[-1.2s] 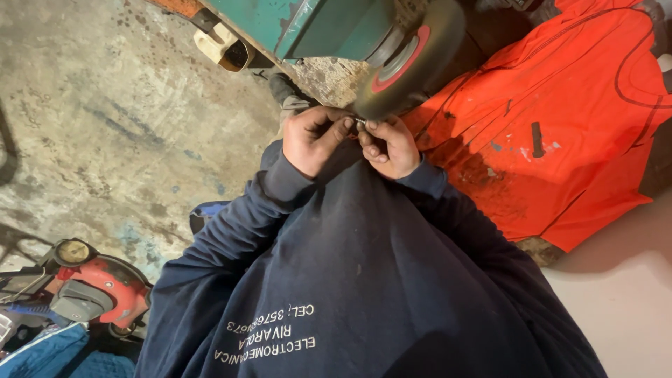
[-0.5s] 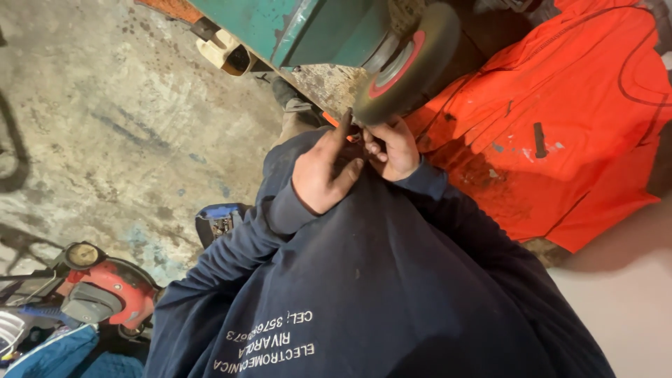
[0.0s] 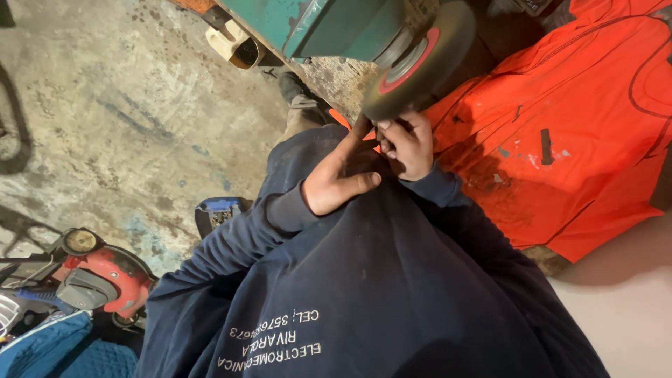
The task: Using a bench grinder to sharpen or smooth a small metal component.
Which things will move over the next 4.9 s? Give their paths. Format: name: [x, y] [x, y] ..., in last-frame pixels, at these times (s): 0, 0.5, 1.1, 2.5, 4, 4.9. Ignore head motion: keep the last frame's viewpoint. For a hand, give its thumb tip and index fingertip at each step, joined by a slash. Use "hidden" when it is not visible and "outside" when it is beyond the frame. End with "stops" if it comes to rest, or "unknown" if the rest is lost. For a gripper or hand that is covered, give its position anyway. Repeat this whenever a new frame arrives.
small metal pin: [375, 124] [370, 128] [363, 133] [370, 126] [370, 126] [369, 121]
left hand: [374, 180]/[368, 113] [366, 177]/[367, 115] [355, 135]/[360, 130] [363, 123]/[364, 123] [366, 124]/[363, 122] [363, 120]/[366, 115]
right hand: [383, 120]/[378, 123] [376, 125]/[376, 120] [371, 139]/[374, 132] [384, 123]/[378, 123] [377, 129]/[377, 121] [372, 123]/[368, 124]

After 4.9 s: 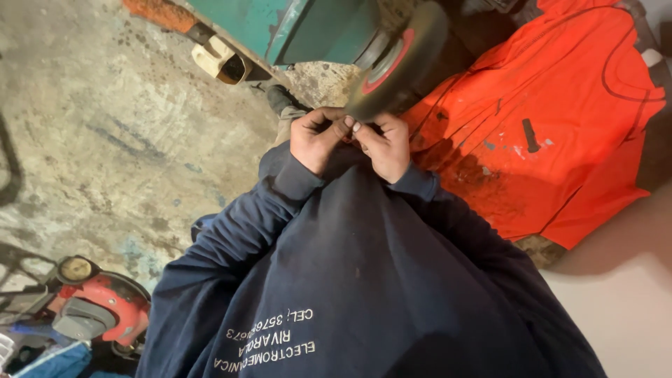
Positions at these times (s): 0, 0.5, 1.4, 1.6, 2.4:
small metal pin: [353, 123] [401, 107] [482, 79] [494, 87] hidden
left hand: [347, 122]/[350, 117] [354, 146]/[357, 141] [400, 154]/[384, 160] [404, 161]/[388, 166] [416, 169]/[411, 166]

